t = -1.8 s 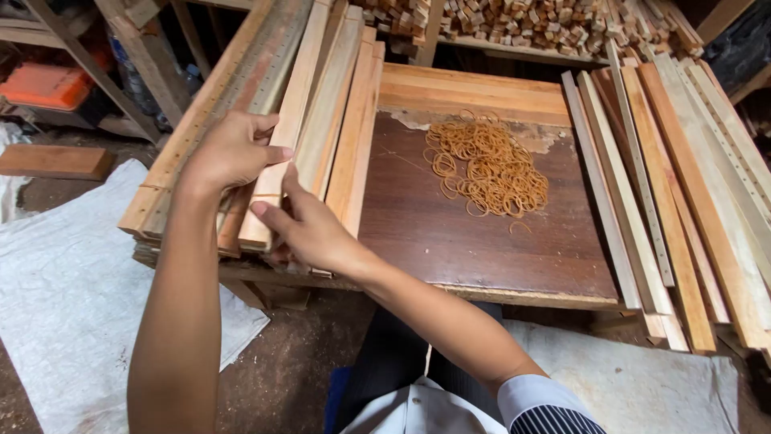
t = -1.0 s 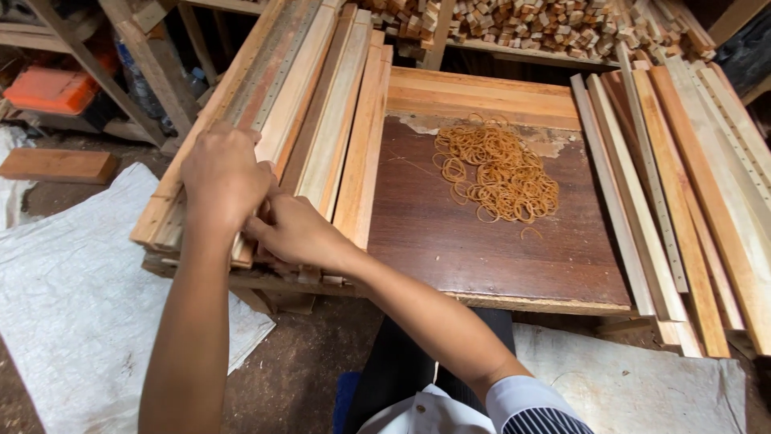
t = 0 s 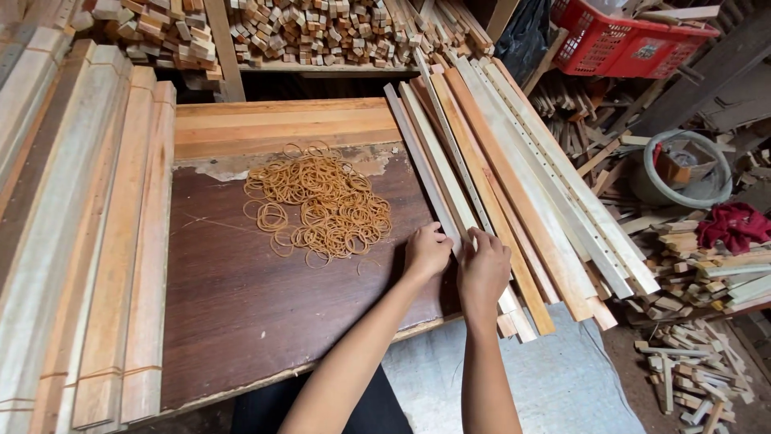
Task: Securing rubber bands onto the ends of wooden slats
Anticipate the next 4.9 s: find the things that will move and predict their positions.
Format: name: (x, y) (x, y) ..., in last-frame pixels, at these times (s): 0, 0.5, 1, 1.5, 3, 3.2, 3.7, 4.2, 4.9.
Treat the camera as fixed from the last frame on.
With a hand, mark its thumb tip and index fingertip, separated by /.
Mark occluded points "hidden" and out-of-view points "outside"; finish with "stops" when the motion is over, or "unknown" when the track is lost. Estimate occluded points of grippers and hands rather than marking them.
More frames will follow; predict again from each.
whitish drilled wooden slat bundle: (435, 193) (438, 192) (438, 193) (427, 195) (32, 240) (29, 248) (74, 238) (76, 241) (91, 241)
left hand: (452, 239)/(440, 225) (462, 236)/(441, 226) (454, 243)/(439, 225) (452, 230)/(432, 226) outside/(53, 230) outside (313, 223)/(307, 209) (317, 225)/(313, 211) (293, 223)/(296, 211)
right hand: (469, 246)/(472, 232) (473, 238)/(469, 221) (453, 245)/(463, 226) (445, 251)/(450, 234) (358, 192)/(358, 182) (347, 193)/(346, 192) (374, 197)/(357, 197) (360, 197)/(349, 197) (352, 247)/(354, 244)

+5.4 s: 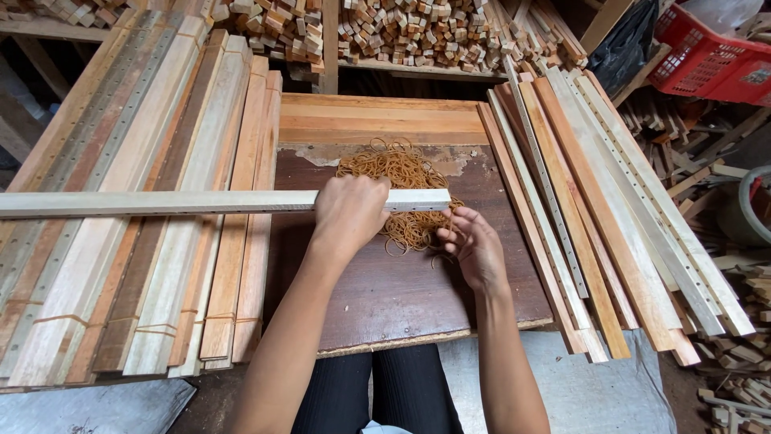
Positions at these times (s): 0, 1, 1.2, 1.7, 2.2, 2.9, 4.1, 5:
whitish drilled wooden slat bundle: (217, 201) (209, 198) (217, 196) (220, 198) (207, 207) (177, 210) (384, 125) (337, 174)
tan rubber band: (451, 215) (399, 207) (390, 230) (414, 224) (415, 208) (414, 225) hidden (188, 180)
left hand: (375, 210)/(378, 202) (375, 198)/(388, 166) (375, 197)/(387, 167) (377, 197)/(386, 189) (377, 215)/(392, 205) (379, 230)/(391, 204) (432, 210)/(379, 168) (284, 188)/(312, 175)
right hand: (461, 221)/(459, 211) (392, 241)/(391, 227) (392, 308)/(374, 323) (445, 256)/(448, 254) (467, 191)/(433, 187) (405, 247)/(397, 216) (428, 260)/(419, 249) (540, 167)/(550, 163)

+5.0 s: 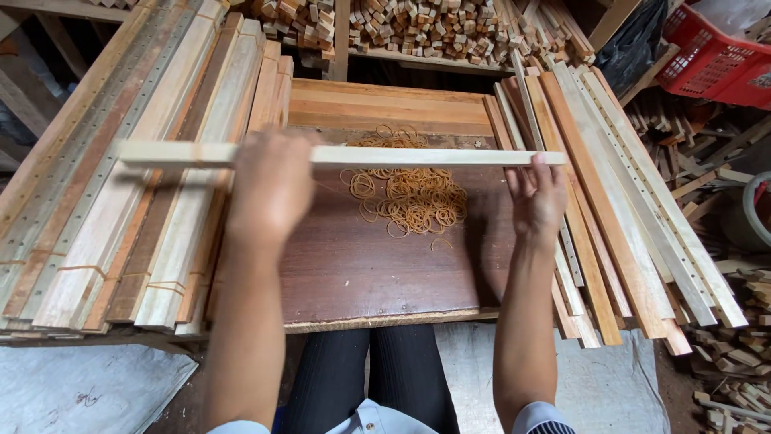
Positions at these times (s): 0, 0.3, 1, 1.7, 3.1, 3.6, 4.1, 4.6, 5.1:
whitish drilled wooden slat bundle: (340, 156) (235, 162) (247, 169) (251, 173) (241, 169) (235, 173) (218, 172) (209, 173) (232, 163)
tan rubber band: (196, 153) (50, 145) hidden hidden (43, 153) (37, 148) (39, 145) (49, 136) (78, 76)
tan rubber band: hidden hidden hidden (434, 226) (422, 212) (428, 194) (429, 199) (423, 217) hidden
left hand: (287, 164)/(315, 154) (182, 165)/(188, 157) (392, 189)/(390, 178) (396, 176)/(397, 177) (385, 173)/(389, 175) (383, 186)/(387, 188) (385, 193)/(390, 195) (388, 211)/(393, 210) (354, 256)/(383, 218)
right hand: (538, 157)/(549, 155) (440, 172)/(454, 159) (458, 177)/(444, 172) (429, 219)/(434, 213) (466, 259)/(422, 293) (464, 185)/(440, 174) (422, 225)/(421, 200) (414, 231)/(414, 228) (399, 259)/(400, 282)

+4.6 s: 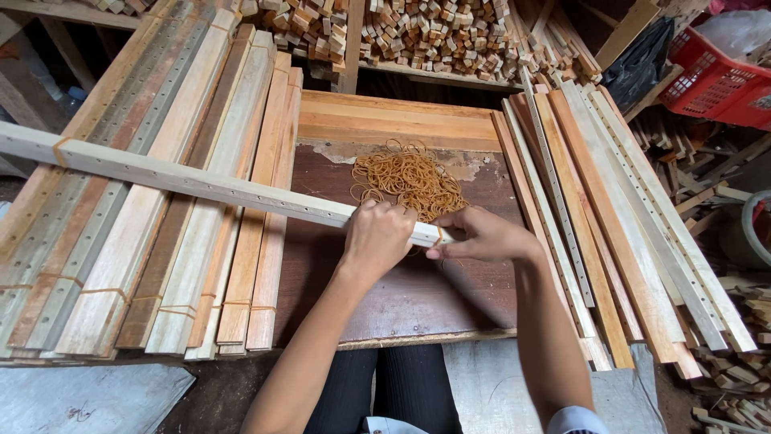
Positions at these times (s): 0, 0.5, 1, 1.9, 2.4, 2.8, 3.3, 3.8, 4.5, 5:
whitish drilled wooden slat bundle: (223, 189) (258, 175) (289, 133) (212, 154) (170, 164) stops
orange-brown wooden slat bundle: (610, 217) (610, 217) (610, 217) (610, 217) (610, 217) (610, 217) (610, 217) (610, 217) (585, 177) (501, 205)
tan rubber band: (60, 152) (96, 93) hidden hidden hidden hidden hidden hidden hidden hidden
tan rubber band: (438, 236) hidden hidden (133, 288) (134, 293) stops
left hand: (401, 228)/(406, 227) (371, 278)/(402, 239) (330, 227)/(295, 188) (140, 231)/(160, 212) (245, 233)/(254, 216) (496, 278)/(488, 252) (545, 278)/(529, 262) (514, 271)/(496, 243) (506, 275)/(488, 252) (502, 265)/(493, 253)
right hand: (431, 253)/(430, 248) (416, 281)/(417, 305) (311, 259)/(299, 244) (87, 321)/(175, 243) (224, 279)/(233, 237) (498, 285)/(499, 279) (557, 312)/(562, 301) (555, 301)/(553, 289) (582, 277)/(593, 266) (511, 264)/(522, 249)

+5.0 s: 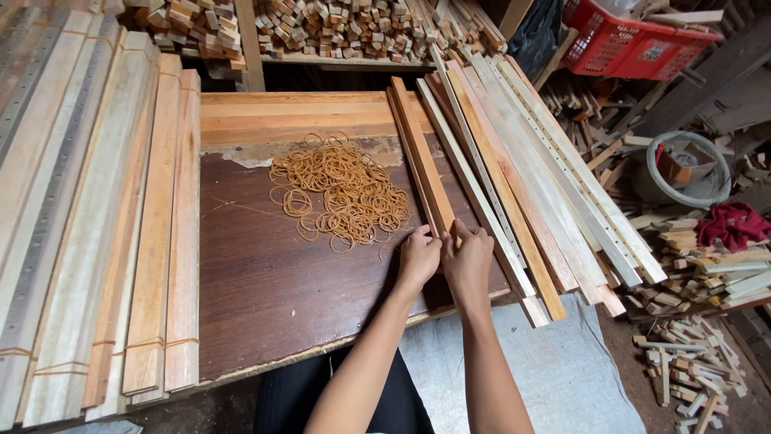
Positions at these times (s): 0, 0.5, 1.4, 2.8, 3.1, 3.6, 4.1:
orange-brown wooden slat bundle: (430, 181) (428, 193) (358, 172) (131, 199) (133, 202) (139, 202) (147, 203)
left hand: (441, 239)/(433, 229) (450, 237)/(429, 230) (334, 208)/(332, 187) (334, 192)/(317, 174) (333, 195)/(315, 178) (304, 174)/(305, 173) (307, 174)/(308, 177)
right hand: (447, 236)/(456, 220) (448, 240)/(448, 227) (379, 159)/(384, 161) (377, 150)/(365, 164) (374, 159)/(363, 170) (371, 162)/(361, 172) (334, 214)/(334, 210)

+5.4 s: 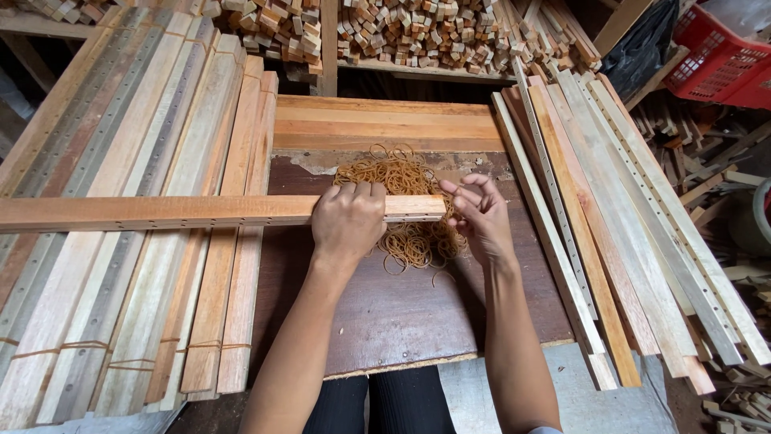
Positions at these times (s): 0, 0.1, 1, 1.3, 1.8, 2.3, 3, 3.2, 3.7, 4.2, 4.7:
orange-brown wooden slat bundle: (217, 211) (216, 210) (204, 210) (205, 209) (202, 214) (198, 214) (174, 213) (174, 207) (360, 155) (468, 217) (291, 189)
tan rubber band: (451, 205) (447, 206) (404, 251) (409, 228) (414, 217) (421, 232) (419, 238) hidden hidden hidden hidden
left hand: (369, 202)/(371, 203) (369, 202)/(373, 204) (369, 195)/(373, 185) (371, 197)/(375, 198) (378, 212)/(381, 211) (388, 220)/(391, 219) (381, 235)/(389, 230) (371, 237)/(389, 215) (421, 222)/(360, 198) (432, 273)/(437, 238) (221, 202)/(256, 185)
right hand: (453, 201)/(466, 183) (449, 207)/(467, 182) (419, 319)/(376, 340) (442, 270)/(434, 248) (453, 208)/(425, 196) (419, 260)/(412, 223) (389, 269)/(405, 263) (397, 260)/(416, 269) (415, 288)/(404, 309) (496, 195)/(477, 194) (507, 187)/(509, 188)

